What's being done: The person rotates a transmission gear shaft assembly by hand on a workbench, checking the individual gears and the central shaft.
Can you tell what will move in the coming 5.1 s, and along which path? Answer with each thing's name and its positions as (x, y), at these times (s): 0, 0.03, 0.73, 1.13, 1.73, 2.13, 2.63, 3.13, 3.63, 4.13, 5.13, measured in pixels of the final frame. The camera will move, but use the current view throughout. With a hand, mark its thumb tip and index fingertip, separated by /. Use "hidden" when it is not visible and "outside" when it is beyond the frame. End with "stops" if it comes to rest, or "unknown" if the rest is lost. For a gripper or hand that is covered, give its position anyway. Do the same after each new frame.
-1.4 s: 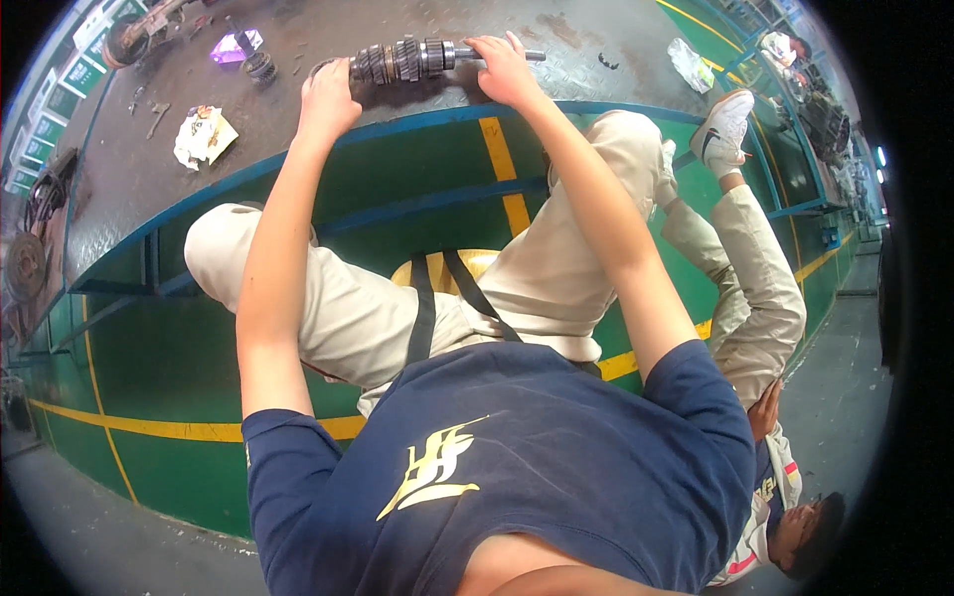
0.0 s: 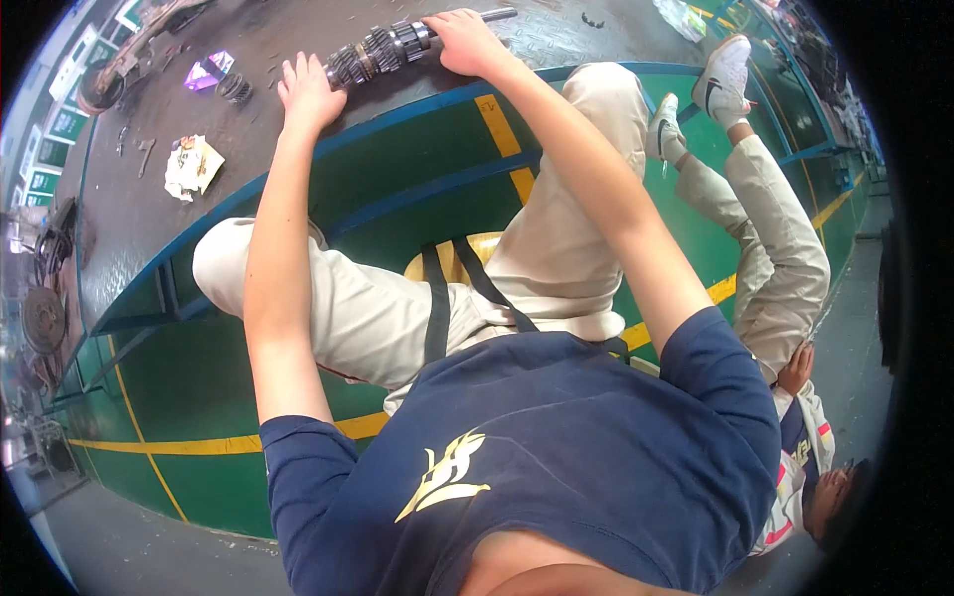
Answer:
transmission gear shaft assembly: (385, 51) (385, 50) (386, 51) (388, 50) (385, 55) (389, 62) (384, 36) (381, 44) (377, 31) (388, 40) (392, 52)
left hand: (335, 87)/(311, 52) (336, 88)/(310, 52) (339, 109)/(312, 58) (331, 96)/(312, 46) (327, 109)/(315, 63) (330, 108)/(319, 68) (336, 79)/(314, 37) (321, 82)/(296, 43) (330, 75)/(316, 34) (335, 78)/(312, 34) (324, 102)/(317, 50)
right hand: (445, 42)/(425, 20) (445, 42)/(424, 19) (453, 32)/(439, 26) (443, 26)/(432, 8) (441, 40)/(436, 27) (437, 40)/(448, 40) (432, 30)/(432, 0) (459, 25)/(447, 3) (437, 23)/outside (435, 24)/(429, 9) (454, 39)/(443, 8)

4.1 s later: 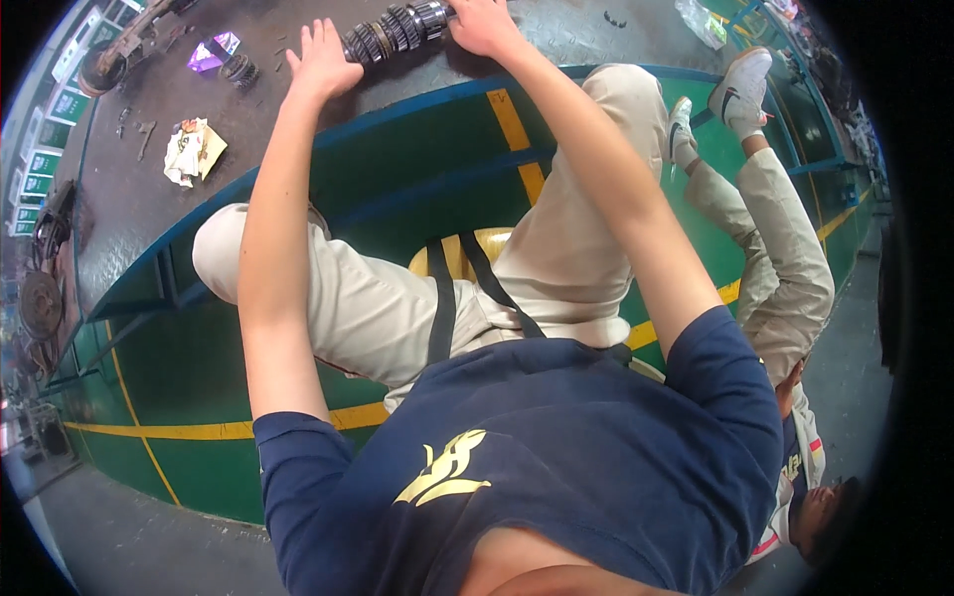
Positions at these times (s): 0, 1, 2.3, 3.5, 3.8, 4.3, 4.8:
dark metal ring gear: hidden hidden (313, 75) (279, 74) stops
left hand: (346, 66)/(323, 20) (334, 91)/(329, 37) (314, 43)/(302, 9) (351, 81)/(315, 40) (360, 91)/(317, 48) (343, 87)/(318, 44) (333, 87)/(319, 37)
right hand: (452, 15)/outside (471, 32)/outside (453, 14)/outside (468, 33)/(446, 2) (478, 42)/(463, 11) (483, 39)/(470, 3) (476, 34)/(459, 3)

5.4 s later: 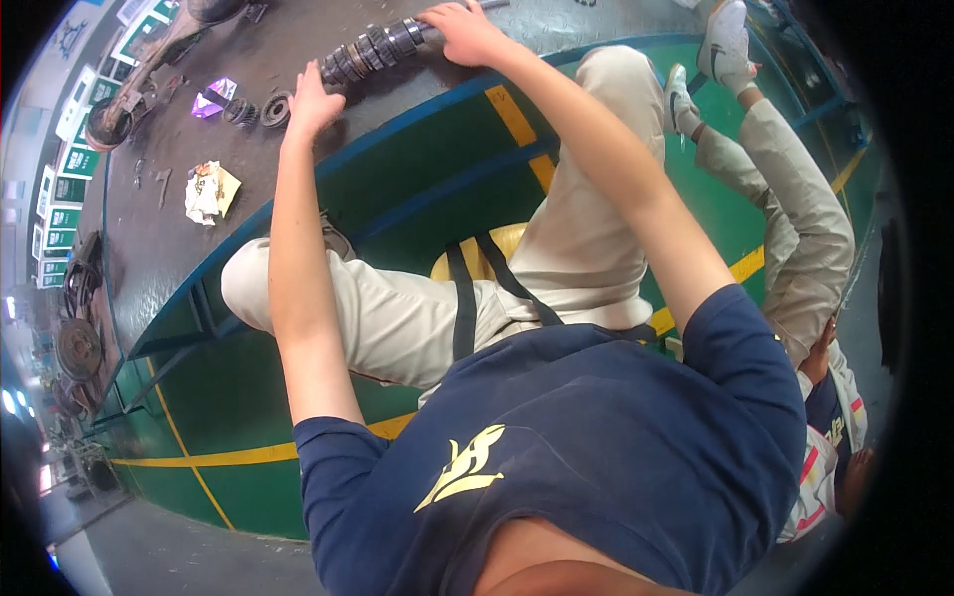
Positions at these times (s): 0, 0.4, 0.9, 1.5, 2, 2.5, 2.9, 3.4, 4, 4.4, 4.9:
left hand: (334, 98)/(313, 60) (322, 113)/(303, 65) (339, 118)/(314, 76) (330, 108)/(313, 73) (339, 101)/(316, 62) (322, 114)/(303, 72) (330, 96)/(320, 63) (335, 96)/(323, 71) (338, 80)/(336, 60) (333, 94)/(326, 74) (341, 91)/(330, 75)
right hand: (448, 43)/(423, 20) (452, 37)/(419, 11) (464, 57)/(434, 15) (455, 34)/(440, 21) (453, 41)/(434, 19) (465, 62)/(441, 18) (458, 53)/(441, 7) (432, 40)/(427, 28) (443, 56)/(434, 34) (455, 47)/(433, 22) (449, 40)/(425, 20)

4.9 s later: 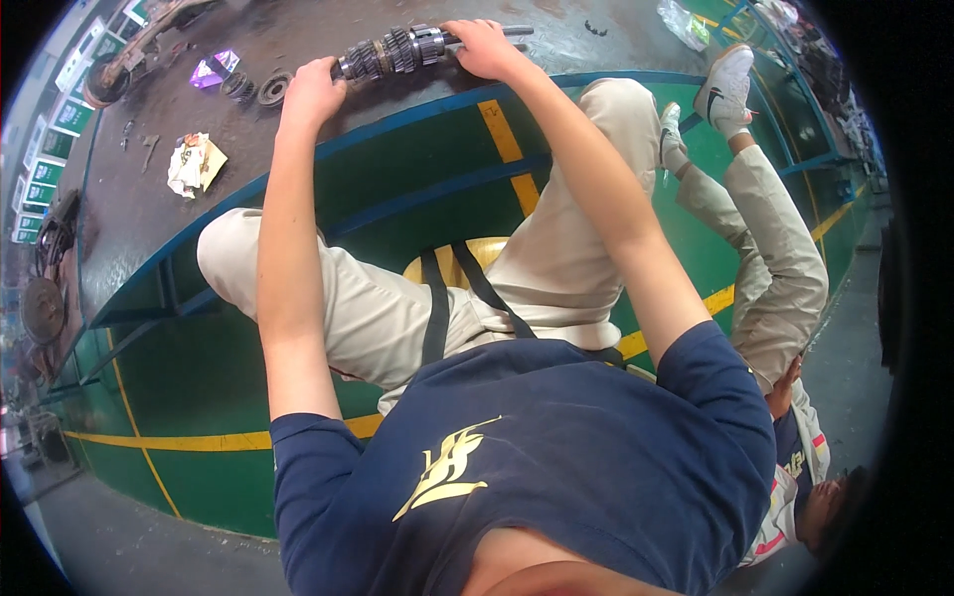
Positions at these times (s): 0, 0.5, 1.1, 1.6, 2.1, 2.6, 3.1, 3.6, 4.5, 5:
left hand: (344, 78)/(336, 60) (345, 81)/(335, 66) (343, 87)/(337, 71) (344, 99)/(332, 53) (354, 107)/(333, 60) (349, 109)/(326, 66) (349, 90)/(338, 63) (356, 103)/(334, 62) (365, 100)/(333, 59) (369, 90)/(333, 46)
right hand: (460, 46)/(440, 22) (450, 46)/(440, 26) (455, 51)/(442, 25) (461, 60)/(453, 18) (462, 66)/(453, 22) (460, 58)/(457, 35) (454, 59)/(450, 35) (453, 67)/(444, 28) (458, 55)/(446, 25) (460, 54)/(442, 20)

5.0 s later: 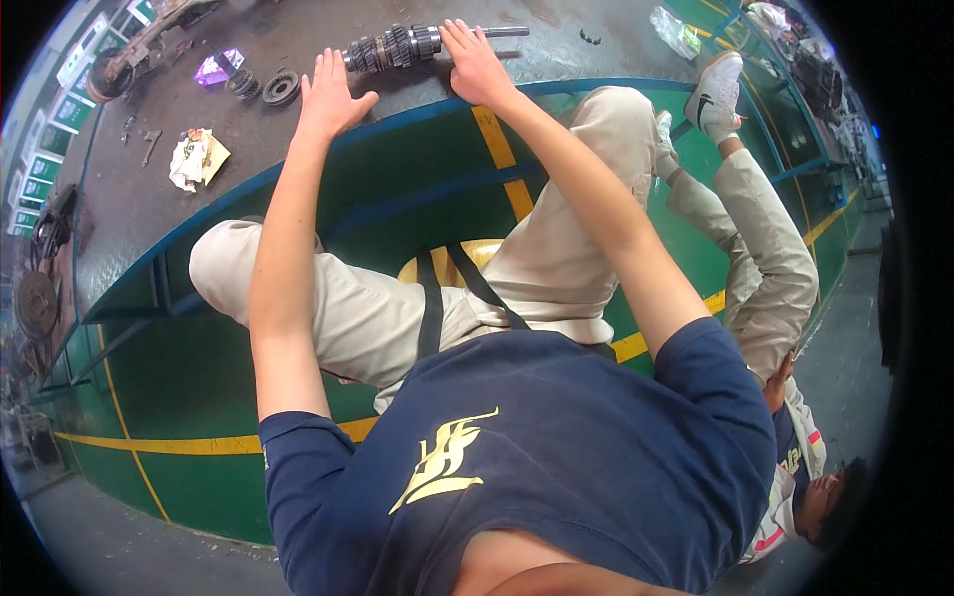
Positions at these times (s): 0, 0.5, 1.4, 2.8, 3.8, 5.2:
left hand: (369, 92)/(335, 48) (362, 91)/(333, 54) (358, 81)/(327, 40) (348, 89)/(325, 48) (338, 93)/(330, 60) (338, 98)/(330, 55)
right hand: (457, 59)/(442, 26) (457, 64)/(444, 30) (460, 55)/(447, 21) (467, 41)/(457, 29) (450, 54)/(442, 16) (470, 56)/(459, 27)

